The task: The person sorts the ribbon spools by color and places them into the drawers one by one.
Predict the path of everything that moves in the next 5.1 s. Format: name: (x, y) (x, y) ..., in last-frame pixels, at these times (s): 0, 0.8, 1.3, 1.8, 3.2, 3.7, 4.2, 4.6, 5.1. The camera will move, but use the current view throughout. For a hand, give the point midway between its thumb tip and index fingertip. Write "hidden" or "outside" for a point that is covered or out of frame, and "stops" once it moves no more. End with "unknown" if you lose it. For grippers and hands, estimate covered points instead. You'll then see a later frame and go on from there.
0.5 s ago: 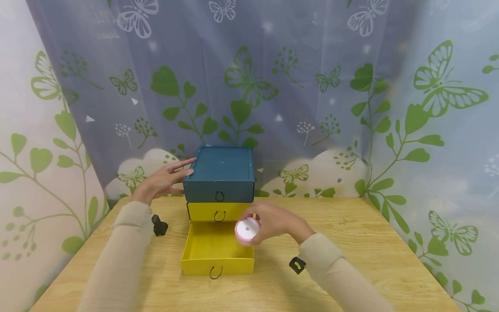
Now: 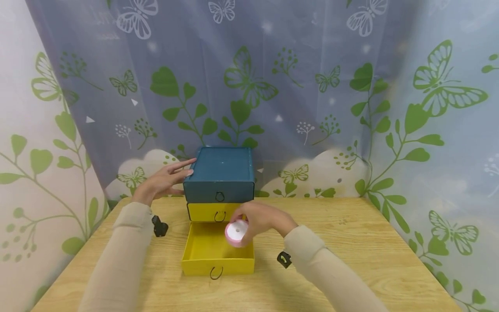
pink ribbon spool: (237, 233) (230, 237) (227, 240) (230, 249) (230, 249) (230, 249) (230, 249) (230, 244) (231, 233)
yellow drawer with black loop handle: (218, 254) (218, 254) (218, 254) (218, 254) (218, 254) (218, 254) (216, 252) (217, 250) (218, 241)
right hand: (237, 231) (230, 235) (228, 238) (228, 237) (223, 273) (222, 273) (225, 272) (219, 263) (221, 250)

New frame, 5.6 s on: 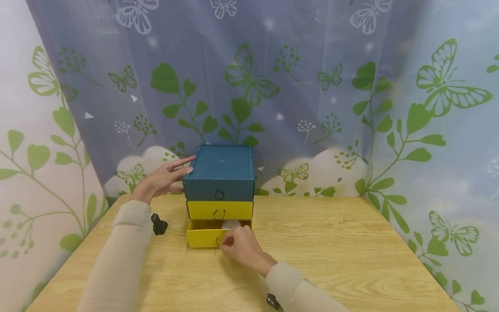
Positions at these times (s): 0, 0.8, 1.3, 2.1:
right hand: (223, 241) (224, 232) stops

